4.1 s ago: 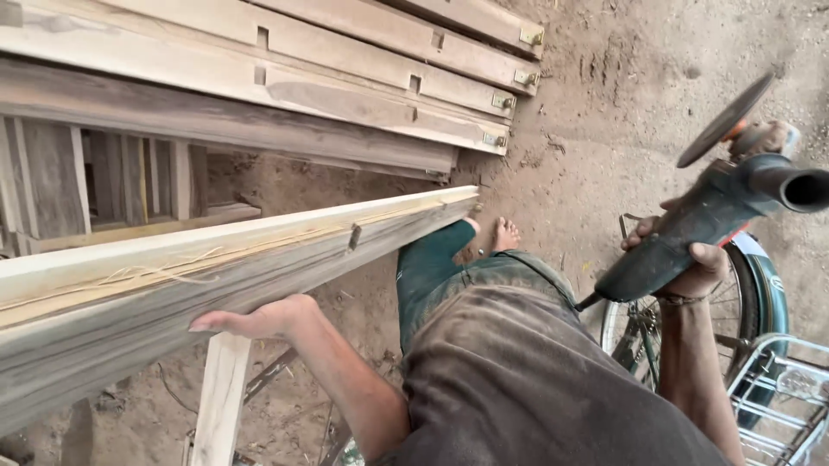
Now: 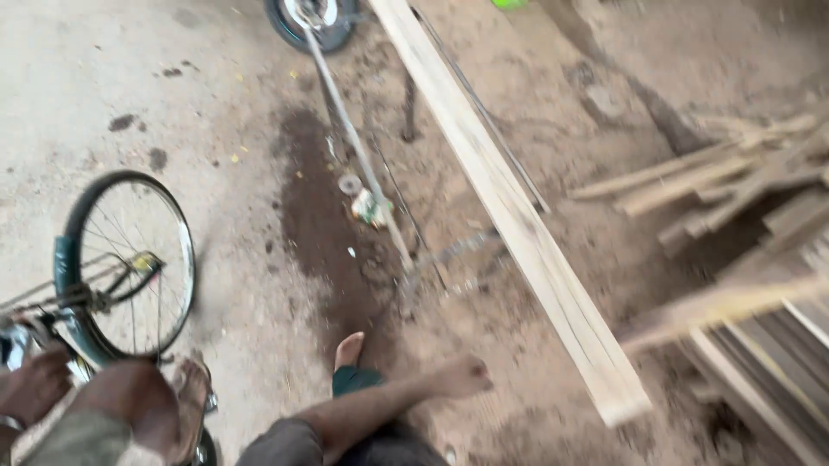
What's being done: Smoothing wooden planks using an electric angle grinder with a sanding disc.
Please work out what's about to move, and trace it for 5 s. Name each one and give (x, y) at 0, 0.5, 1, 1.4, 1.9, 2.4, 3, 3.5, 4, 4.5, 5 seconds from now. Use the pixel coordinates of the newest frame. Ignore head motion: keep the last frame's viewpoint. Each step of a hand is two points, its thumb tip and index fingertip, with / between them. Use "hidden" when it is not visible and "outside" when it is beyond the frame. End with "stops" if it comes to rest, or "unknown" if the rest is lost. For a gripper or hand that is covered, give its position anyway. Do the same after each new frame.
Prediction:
angle grinder with orange sanding disc: hidden hidden (440, 237) (437, 227) (451, 341) (319, 324) (349, 309) (338, 341) (413, 308) (484, 286) (469, 225)
long pale plank with dark grain: (499, 194) (499, 194) (499, 194) (499, 194) (499, 194) (539, 266) (520, 238) (502, 219) (564, 118) stops
left hand: (490, 385)/(477, 383) (383, 235)/(394, 259) (329, 160)/(338, 174) (388, 155)/(382, 166) (507, 231)/(507, 233) (517, 256)/(577, 257) (488, 246)/(543, 249) (470, 198)/(508, 204) (451, 249)/(433, 246) (483, 226)/(471, 232) (461, 192)/(445, 193)

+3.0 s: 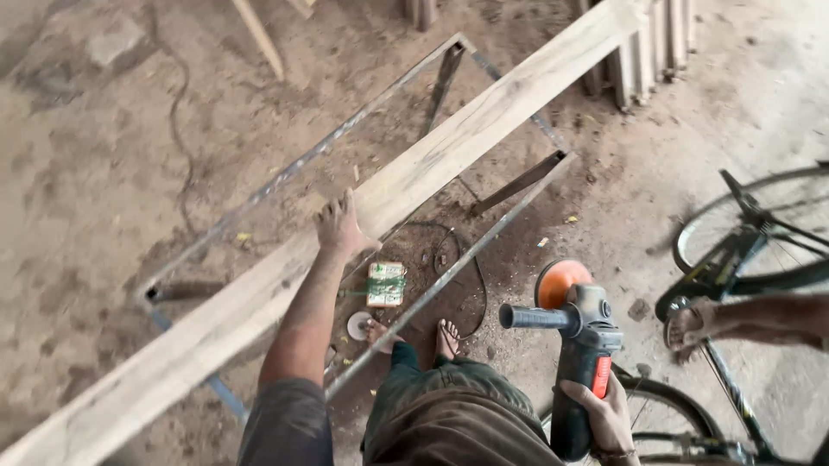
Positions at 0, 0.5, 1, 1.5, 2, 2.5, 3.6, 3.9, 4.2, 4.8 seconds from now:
angle grinder with orange sanding disc: (586, 349) (614, 338) (546, 291) (469, 233) (391, 285) (426, 260) outside outside outside (236, 443)
long pale plank with dark grain: (356, 220) (350, 252) (369, 265) stops
left hand: (380, 249)/(344, 188) (324, 301)/(305, 254) (478, 292)/(472, 312) (427, 273)/(419, 280) (364, 319)/(363, 336) (400, 290)/(393, 299) outside outside outside outside
right hand: (569, 385)/(576, 366) (608, 382)/(606, 361) (559, 320)/(552, 304) (486, 273)/(479, 231) (411, 313)/(408, 271) (443, 266)/(441, 248) outside outside outside (278, 451)/(256, 410)

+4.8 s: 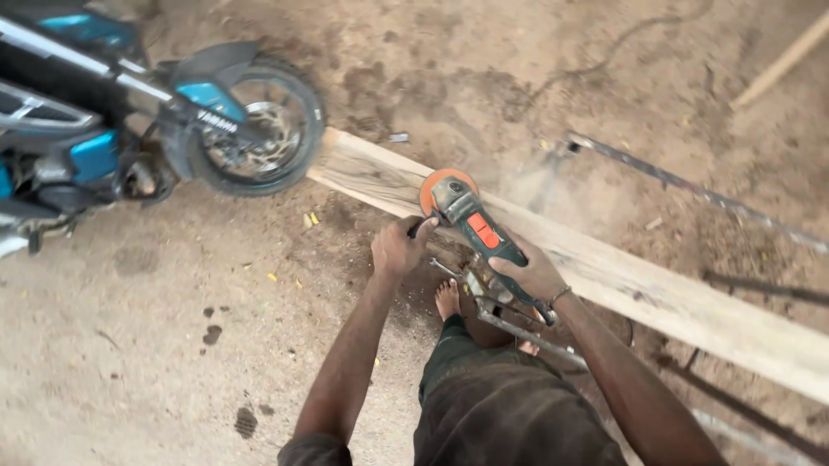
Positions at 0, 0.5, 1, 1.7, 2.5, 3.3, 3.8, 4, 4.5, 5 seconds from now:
angle grinder with orange sanding disc: (475, 224) (586, 270) (642, 314) (345, 217) (415, 272) outside outside outside (682, 408) (598, 390)
long pale plank with dark grain: (648, 295) (648, 295) (648, 295) (648, 295) (648, 295) (653, 276) (680, 293) (680, 299) (653, 288) (653, 288)
left hand: (435, 219)/(424, 224) (554, 255)/(536, 256) (631, 290)/(612, 274) (304, 224)/(302, 226) (379, 286)/(367, 271) (568, 309)/(597, 246) (581, 283)/(621, 258) (579, 305)/(621, 258) (578, 307)/(570, 308) (518, 344)/(516, 326)
right hand: (495, 263)/(502, 226) (595, 319)/(608, 282) (629, 348)/(629, 339) (363, 254)/(376, 247) (445, 312)/(451, 285) outside outside outside (675, 441)/(669, 410) (617, 432)/(594, 404)

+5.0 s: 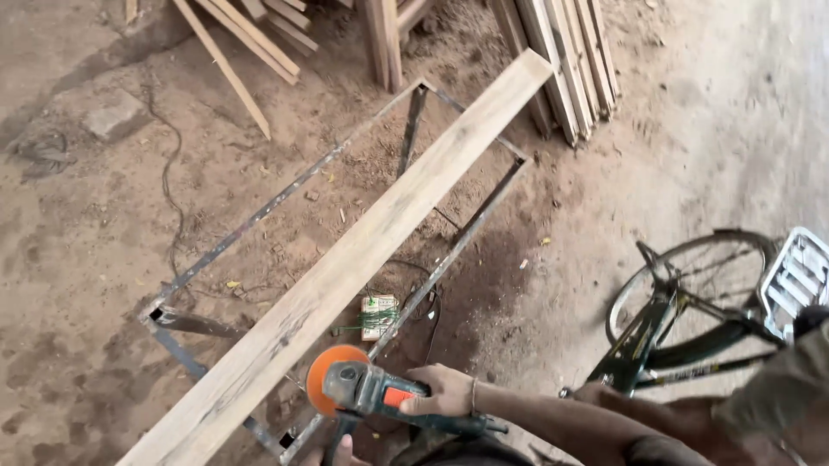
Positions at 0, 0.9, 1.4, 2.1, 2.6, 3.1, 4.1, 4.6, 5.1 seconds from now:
angle grinder with orange sanding disc: (380, 392) (349, 353) (253, 450) outside outside outside (409, 385) (404, 360) outside
left hand: (337, 436)/(327, 424) (318, 408)/(325, 424) outside outside outside outside (378, 415)/(374, 435) (364, 397)/(349, 396) outside
right hand: (404, 405)/(404, 382) (373, 367)/(366, 341) outside/(261, 425) outside outside outside (431, 421)/(423, 363) (417, 397)/(427, 368) outside

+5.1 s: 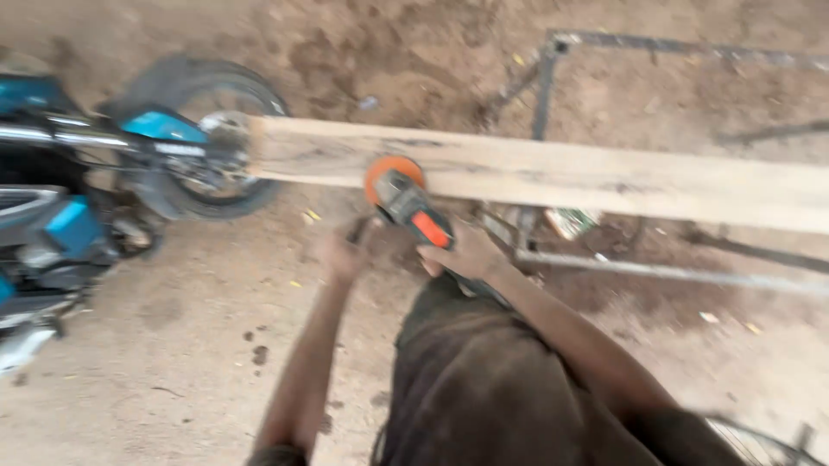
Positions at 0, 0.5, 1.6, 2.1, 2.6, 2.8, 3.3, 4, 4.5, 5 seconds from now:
angle grinder with orange sanding disc: (420, 217) (635, 228) hidden hidden (514, 182) (528, 161) (630, 174) (548, 166) (428, 184) (650, 192)
left hand: (381, 224)/(372, 220) (602, 210)/(585, 209) (435, 221)/(428, 225) unknown
right hand: (432, 254)/(449, 223) (626, 260)/(651, 250) unknown

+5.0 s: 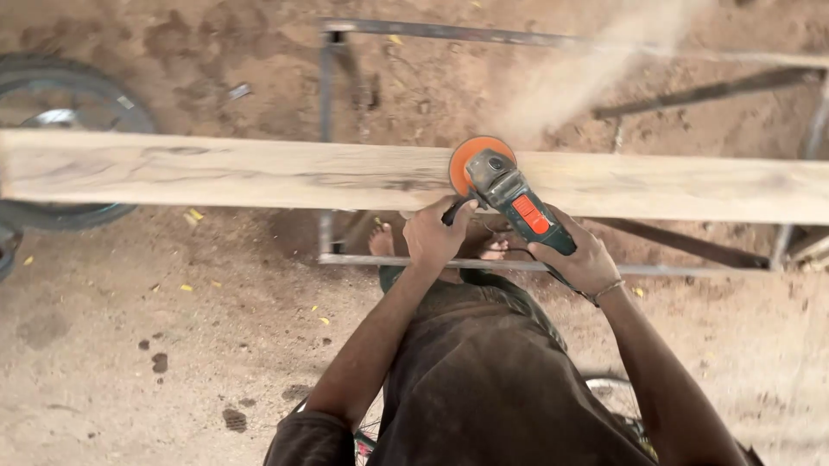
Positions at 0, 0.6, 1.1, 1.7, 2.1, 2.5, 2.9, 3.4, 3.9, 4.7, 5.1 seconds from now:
angle grinder with orange sanding disc: (517, 202) (628, 190) (487, 194) (325, 194) (522, 229) (498, 210) (424, 215) (591, 231) (469, 195) (700, 211) (541, 191)
left hand: (475, 203)/(462, 201) (596, 174)/(572, 177) (451, 187)/(438, 184) (282, 207)/(276, 202) (487, 227)/(474, 219) (468, 210)/(453, 201) (385, 227)/(375, 218) (554, 219)/(534, 216) (424, 207)/(417, 199) (670, 193)/(643, 185) (502, 185)/(491, 174)
right hand: (532, 246)/(546, 203) (629, 238)/(654, 204) (493, 238)/(516, 206) (350, 238)/(361, 195) (532, 276)/(549, 238) (508, 261)/(530, 222) (449, 264)/(463, 216) (587, 276)/(596, 254) (492, 245)/(500, 198) (686, 261)/(700, 236) (551, 235)/(574, 192)

